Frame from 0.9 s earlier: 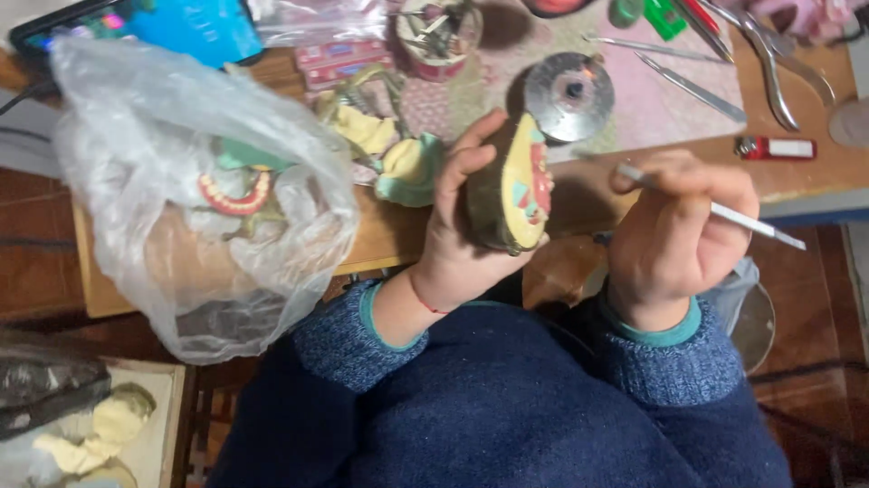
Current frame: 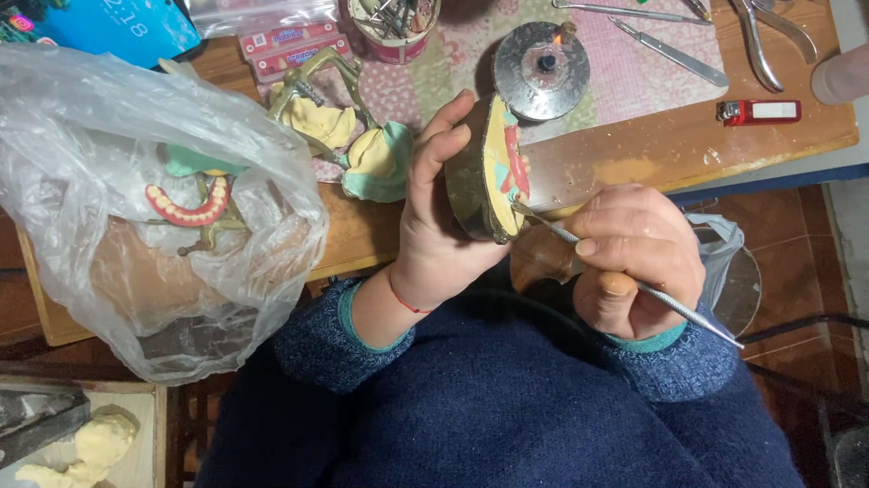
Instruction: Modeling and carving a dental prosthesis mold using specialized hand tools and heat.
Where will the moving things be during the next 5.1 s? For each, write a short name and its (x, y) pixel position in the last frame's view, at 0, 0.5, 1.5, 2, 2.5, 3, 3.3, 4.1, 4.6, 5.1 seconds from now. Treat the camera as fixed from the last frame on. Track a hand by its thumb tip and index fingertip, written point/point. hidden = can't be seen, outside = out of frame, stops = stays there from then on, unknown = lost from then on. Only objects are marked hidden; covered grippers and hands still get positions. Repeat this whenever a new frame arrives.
metal dental flask with plaster and wax mold: (487, 169) (489, 169) (512, 199) (512, 203) (512, 207) (514, 205) (493, 188) (484, 178) stops
metal wax carving spatula: (629, 277) (630, 281) (671, 183) (635, 193) (643, 200) (682, 191) (650, 61) (633, 64) (633, 65) (658, 39)
left hand: (534, 215)/(463, 142) (529, 210)/(460, 138) (519, 258)/(485, 127) (506, 263)/(492, 134) (505, 262)/(501, 145) (505, 259)/(510, 149) (493, 246)/(472, 139) (487, 237)/(457, 125) (485, 242)/(452, 124) (487, 242)/(460, 127)
right hand: (603, 283)/(597, 243) (592, 279)/(592, 243) (685, 184)/(653, 192) (649, 191)/(614, 200) (651, 207)/(621, 217) (699, 192)/(661, 191) (681, 43)/(637, 53) (659, 50)/(621, 44) (671, 52)/(620, 45) (693, 24)/(651, 27)

